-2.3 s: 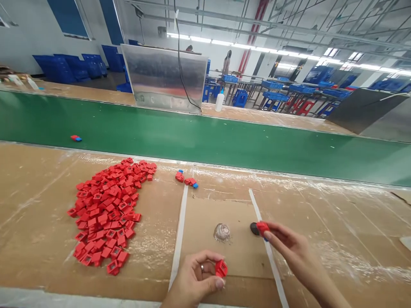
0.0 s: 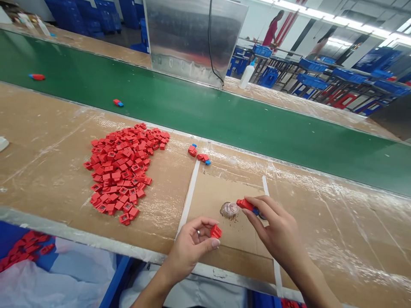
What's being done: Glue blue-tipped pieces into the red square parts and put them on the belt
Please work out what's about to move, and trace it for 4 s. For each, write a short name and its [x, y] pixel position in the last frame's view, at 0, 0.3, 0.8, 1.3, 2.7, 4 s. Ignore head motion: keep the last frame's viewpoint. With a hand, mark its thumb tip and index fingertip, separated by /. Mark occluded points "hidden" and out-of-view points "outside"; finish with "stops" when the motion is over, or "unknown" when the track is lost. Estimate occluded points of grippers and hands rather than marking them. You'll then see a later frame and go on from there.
red square part: [216, 232] [216, 230] [216, 232] [217, 232] [219, 237] [240, 257]
red piece with blue tip: [247, 205] [247, 205] [230, 229] [228, 232] [228, 238] [254, 262]
left hand: [221, 241]/[218, 227] [221, 238]/[218, 225] [221, 239]/[220, 225] [221, 240]/[221, 226] [224, 239]/[226, 251] [228, 264]/[242, 234]
right hand: [246, 209]/[243, 202] [248, 208]/[246, 201] [231, 233]/[227, 224] [228, 236]/[225, 227] [232, 244]/[224, 237] [255, 273]/[254, 273]

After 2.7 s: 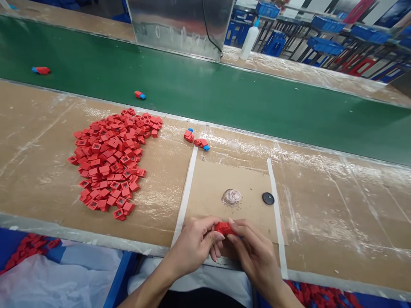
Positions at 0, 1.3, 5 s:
red square part: [220, 228] [243, 251] hidden
red piece with blue tip: [229, 228] [258, 256] hidden
red piece with blue tip: [140, 95] [140, 95] [225, 112]
left hand: [225, 231]/[227, 242] [229, 258]/[244, 228] unknown
right hand: [234, 235]/[225, 228] [258, 265]/[258, 269] [228, 125]/[224, 119]

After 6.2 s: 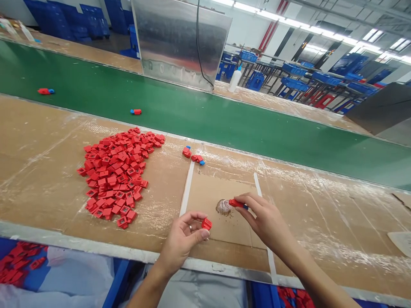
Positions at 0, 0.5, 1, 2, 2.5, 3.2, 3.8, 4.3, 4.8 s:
red square part: [207, 224] [208, 225] [212, 228] [212, 234] [217, 233] [211, 234] hidden hidden hidden
red piece with blue tip: [238, 204] [238, 202] [240, 211] [220, 234] [227, 233] [218, 235] hidden hidden hidden
left hand: [210, 230]/[206, 218] [211, 232]/[208, 219] [215, 236]/[213, 223] [216, 240]/[219, 235] [220, 240]/[221, 225] [215, 238]/[222, 235] [199, 200]/[205, 184] [178, 155]/[187, 149] [150, 146]/[156, 141]
right hand: [238, 206]/[234, 203] [238, 204]/[233, 202] [242, 214]/[235, 203] [222, 239]/[213, 230] [229, 237]/[224, 226] [222, 240]/[214, 235] unknown

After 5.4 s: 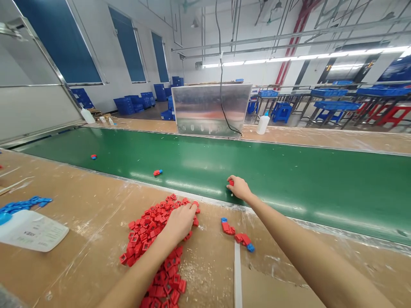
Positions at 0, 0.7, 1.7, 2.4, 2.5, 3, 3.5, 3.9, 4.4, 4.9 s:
red piece with blue tip: [231, 182] hidden outside outside outside outside outside hidden outside outside
left hand: [188, 217]/[197, 212] outside outside outside outside outside outside outside outside outside
right hand: [226, 184]/[228, 182] outside outside outside outside outside outside outside outside outside

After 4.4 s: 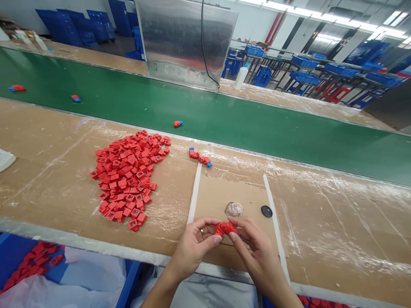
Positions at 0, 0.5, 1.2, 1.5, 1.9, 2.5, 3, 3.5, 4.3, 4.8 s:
red square part: [220, 229] [220, 236] [226, 235] [222, 237] [223, 235] [269, 258] hidden hidden hidden hidden
red piece with blue tip: [229, 228] [229, 236] [236, 237] [230, 240] [227, 238] [277, 259] outside hidden hidden hidden
red piece with blue tip: [178, 124] [178, 124] [178, 124] [178, 124] [178, 124] [178, 124] [178, 124] [178, 124] [225, 138] [220, 149]
round black cap: [266, 211] [266, 211] [266, 211] [266, 211] [266, 211] [266, 211] [266, 211] [262, 202] [264, 205] [271, 203]
left hand: [223, 237]/[223, 224] [224, 240]/[225, 231] [229, 240]/[231, 230] [228, 241]/[230, 238] [226, 240]/[227, 235] [230, 231]/[225, 221] unknown
right hand: [233, 233]/[227, 222] [232, 239]/[223, 233] [238, 240]/[233, 233] [235, 243]/[227, 246] [234, 241]/[226, 247] [283, 260]/[268, 255] outside [265, 204]/[267, 195] [267, 207]/[268, 201] [277, 210]/[275, 192]

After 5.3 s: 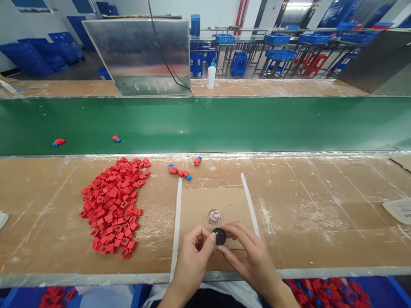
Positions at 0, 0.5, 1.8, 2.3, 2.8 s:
round black cap: [218, 236] [220, 245] [217, 217] stops
left hand: [216, 233]/[213, 247] [218, 242]/[217, 258] [187, 230]/[191, 235] stops
right hand: [224, 245]/[220, 228] [223, 253]/[219, 242] [218, 221]/[217, 214] [216, 221]/[216, 216] [215, 223]/[214, 210]

